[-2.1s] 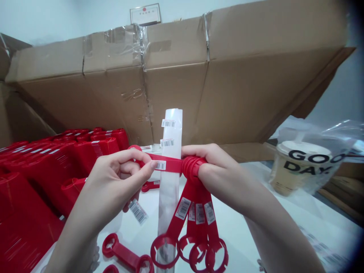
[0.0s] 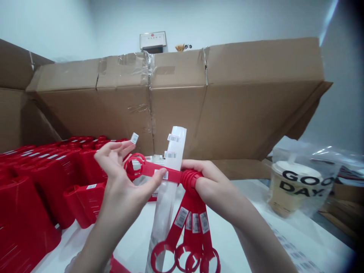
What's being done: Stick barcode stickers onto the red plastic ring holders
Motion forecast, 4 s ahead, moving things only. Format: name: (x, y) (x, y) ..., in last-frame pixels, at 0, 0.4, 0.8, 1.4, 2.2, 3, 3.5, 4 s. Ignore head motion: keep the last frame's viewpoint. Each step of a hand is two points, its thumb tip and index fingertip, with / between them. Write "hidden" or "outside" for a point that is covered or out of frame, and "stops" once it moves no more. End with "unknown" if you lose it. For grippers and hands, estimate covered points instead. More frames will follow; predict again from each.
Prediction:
bunch of red ring holders: (189, 206) (189, 206) (190, 209) (186, 201) (187, 200) (182, 208) stops
white sticker backing strip: (167, 197) (168, 198) (168, 199) (169, 196) (170, 207) (166, 219) stops
barcode sticker: (162, 174) (162, 174) (163, 177) (161, 176) (166, 198) (160, 211) stops
barcode sticker: (134, 138) (142, 147) (139, 149) (127, 153) (137, 162) (154, 180) stops
barcode sticker: (171, 155) (172, 154) (170, 156) (170, 155) (170, 154) (162, 162) stops
barcode sticker: (173, 138) (175, 137) (173, 139) (172, 138) (172, 137) (162, 144) stops
left hand: (158, 165)/(124, 148) (151, 161)/(130, 150) (156, 165)/(130, 154) (133, 154)/(120, 151) (132, 157)/(124, 154) (153, 171)/(145, 170) (153, 171)/(146, 171) (152, 172)/(144, 169)
right hand: (177, 178)/(165, 179) (175, 177)/(159, 170) (176, 181)/(159, 171) (175, 174)/(160, 170) (176, 176)/(162, 171) (167, 181)/(158, 186) (171, 185)/(162, 191) (171, 182)/(157, 186)

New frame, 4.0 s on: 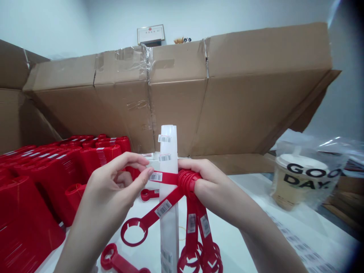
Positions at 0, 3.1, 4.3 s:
bunch of red ring holders: (186, 203) outside outside
white sticker backing strip: (169, 216) (132, 262) (132, 262)
left hand: (154, 168)/(145, 165) outside/(193, 262) outside
right hand: (174, 178)/(160, 182) (236, 264)/(230, 239) outside

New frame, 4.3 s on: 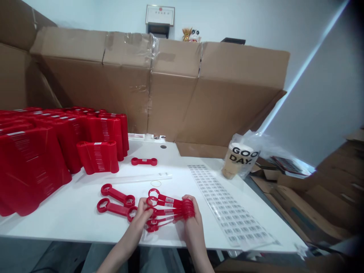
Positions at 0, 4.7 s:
bunch of red ring holders: (169, 210) (144, 157)
left hand: (152, 205)/(152, 205) (93, 205)/(96, 204)
right hand: (185, 198)/(182, 200) (145, 155)/(148, 157)

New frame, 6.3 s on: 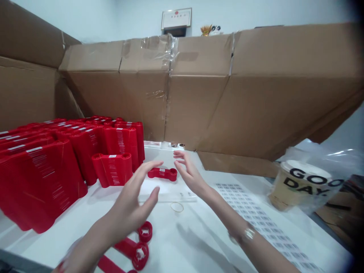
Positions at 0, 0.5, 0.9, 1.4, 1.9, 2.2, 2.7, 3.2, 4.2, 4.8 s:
stack of red ring holders: (127, 247) (127, 247) (127, 247) (130, 243) (130, 247) (129, 247) (130, 247) (127, 241) (123, 248) (150, 215)
single red ring holder: (109, 266) (109, 266) (109, 266) (109, 266) (109, 266) (109, 266) outside hidden hidden hidden

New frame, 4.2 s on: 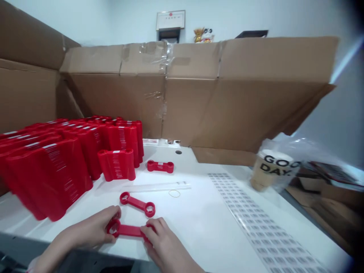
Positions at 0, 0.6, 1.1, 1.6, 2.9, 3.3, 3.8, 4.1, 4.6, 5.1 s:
white sticker backing strip: (148, 188) (148, 188) (148, 188) (137, 195) (171, 165) (170, 170) (170, 169) (172, 168) (168, 171) (179, 169)
stack of red ring holders: (130, 231) (153, 201) (171, 176) (215, 117) (173, 136) (170, 140) (170, 140) (169, 141) (166, 142) (169, 146)
barcode sticker: hidden hidden hidden hidden (177, 142) (176, 143) (175, 144) (172, 138) (166, 127) (157, 121)
barcode sticker: hidden hidden hidden hidden (182, 132) (180, 132) (178, 134) (177, 135) (173, 137) (141, 114)

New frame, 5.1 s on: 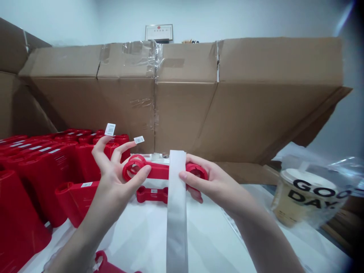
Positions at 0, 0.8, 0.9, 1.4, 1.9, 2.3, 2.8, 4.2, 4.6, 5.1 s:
white sticker backing strip: (177, 212) (188, 212) (203, 208) (194, 210) (203, 209) (198, 210) (198, 210) (190, 206) (202, 205) (208, 214)
stack of red ring holders: (162, 171) (146, 160) (144, 156) (155, 165) (162, 162) (165, 166) (166, 168) (160, 168) (165, 162) (163, 175)
barcode sticker: (139, 140) (120, 143) (114, 142) (127, 146) (116, 136) (149, 215) (149, 212) (124, 137) (123, 145) (132, 160)
barcode sticker: (110, 130) (95, 133) (86, 129) (100, 132) (96, 125) (157, 172) (156, 170) (152, 168) (162, 163) (168, 182)
left hand: (146, 162)/(116, 137) (134, 155)/(99, 141) (128, 151)/(92, 136) (140, 158)/(107, 138) (124, 151)/(101, 133) (153, 167)/(150, 179) (152, 165)/(151, 177) (151, 162)/(118, 149) (130, 150)/(107, 140) (138, 178)/(125, 143)
right hand: (176, 168)/(175, 174) (172, 175)/(163, 159) (182, 169)/(170, 155) (186, 150)/(179, 161) (180, 153)/(180, 163) (179, 157)/(176, 168) (175, 158)/(174, 168) (171, 162)/(171, 171) (181, 155)/(178, 165) (185, 165)/(184, 169)

